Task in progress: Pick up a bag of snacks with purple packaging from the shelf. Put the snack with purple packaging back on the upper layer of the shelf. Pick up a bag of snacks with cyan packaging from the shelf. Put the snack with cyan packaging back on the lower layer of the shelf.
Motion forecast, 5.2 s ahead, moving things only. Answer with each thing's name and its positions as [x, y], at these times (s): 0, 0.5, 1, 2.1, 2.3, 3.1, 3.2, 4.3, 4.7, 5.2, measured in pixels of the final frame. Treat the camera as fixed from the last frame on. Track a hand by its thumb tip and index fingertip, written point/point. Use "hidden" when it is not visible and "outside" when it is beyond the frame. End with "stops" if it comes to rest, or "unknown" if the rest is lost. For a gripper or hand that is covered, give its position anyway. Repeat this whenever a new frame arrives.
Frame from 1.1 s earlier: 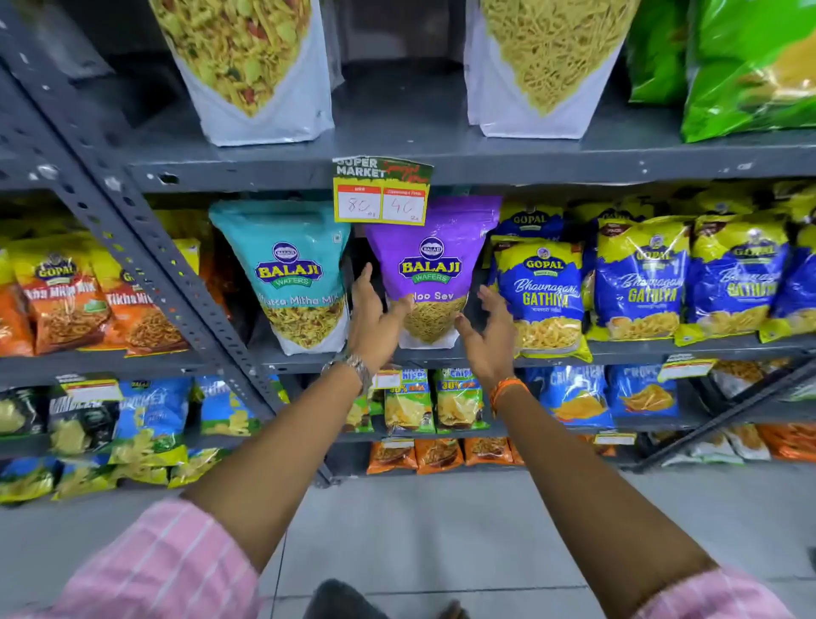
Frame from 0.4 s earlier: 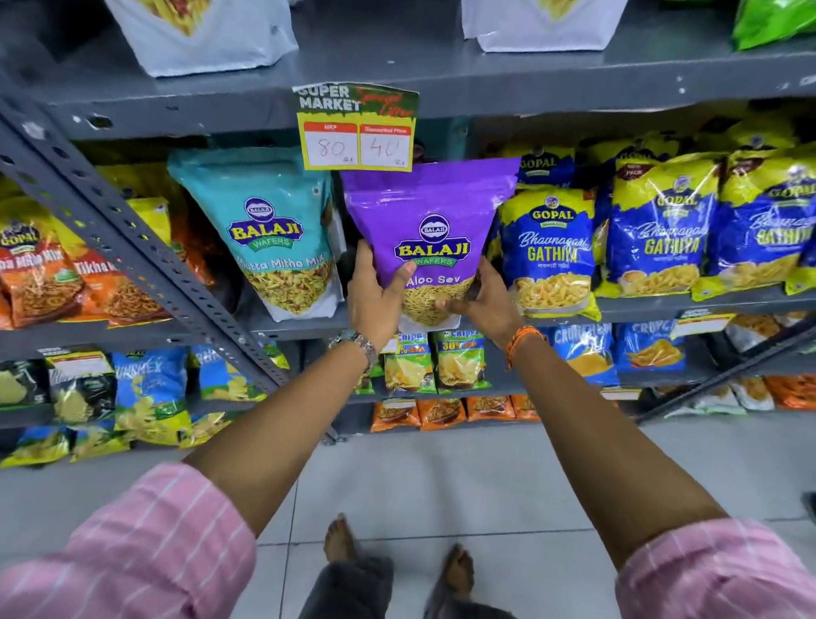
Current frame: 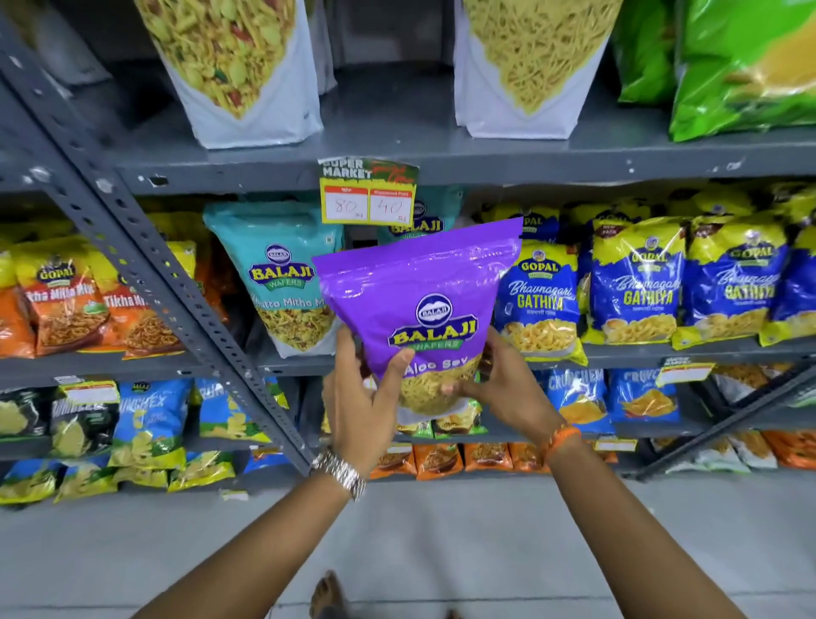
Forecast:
purple Balaji Aloo Sev bag: [425, 325] outside outside outside stops
cyan Balaji Khatta Mitha Mix bag: [236, 41] [236, 41] [236, 41] outside outside [119, 68] [203, 153] [413, 278] [412, 274] [403, 279]
left hand: [409, 347]/[372, 314] outside outside outside outside [45, 6]/outside [155, 128]/[122, 64] [406, 288]/[388, 262] [405, 286]/[388, 260] [383, 331]/[352, 280]
right hand: [441, 388]/[455, 334] [447, 149]/[479, 54] [410, 17]/outside [221, 91]/[256, 3] [212, 83]/[256, 3] [192, 190]/[168, 89] [249, 253]/[241, 157] [415, 324]/[431, 280] [411, 319]/[430, 279] [462, 299]/[508, 255]

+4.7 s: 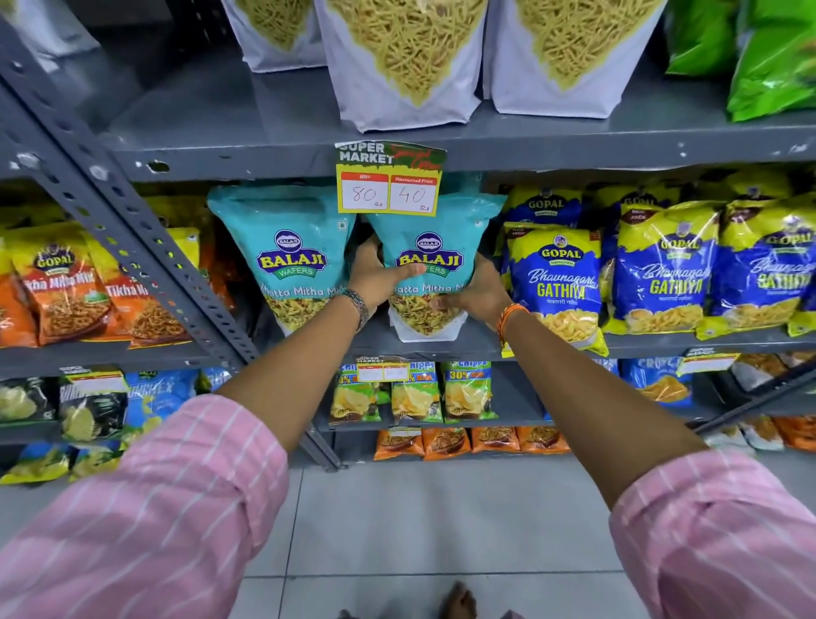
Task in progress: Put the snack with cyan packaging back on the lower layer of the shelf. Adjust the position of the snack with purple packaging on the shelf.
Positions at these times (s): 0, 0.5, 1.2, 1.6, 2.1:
purple Balaji Aloo Sev bag: [405, 23] [405, 23] outside outside outside
left hand: [421, 275]/[403, 247] [401, 326]/[367, 270] [386, 42]/outside [359, 49]/outside [230, 75]/[221, 22]
right hand: [428, 310]/[446, 266] [486, 292]/[535, 244] [406, 48]/outside [382, 23]/outside [281, 56]/[296, 10]

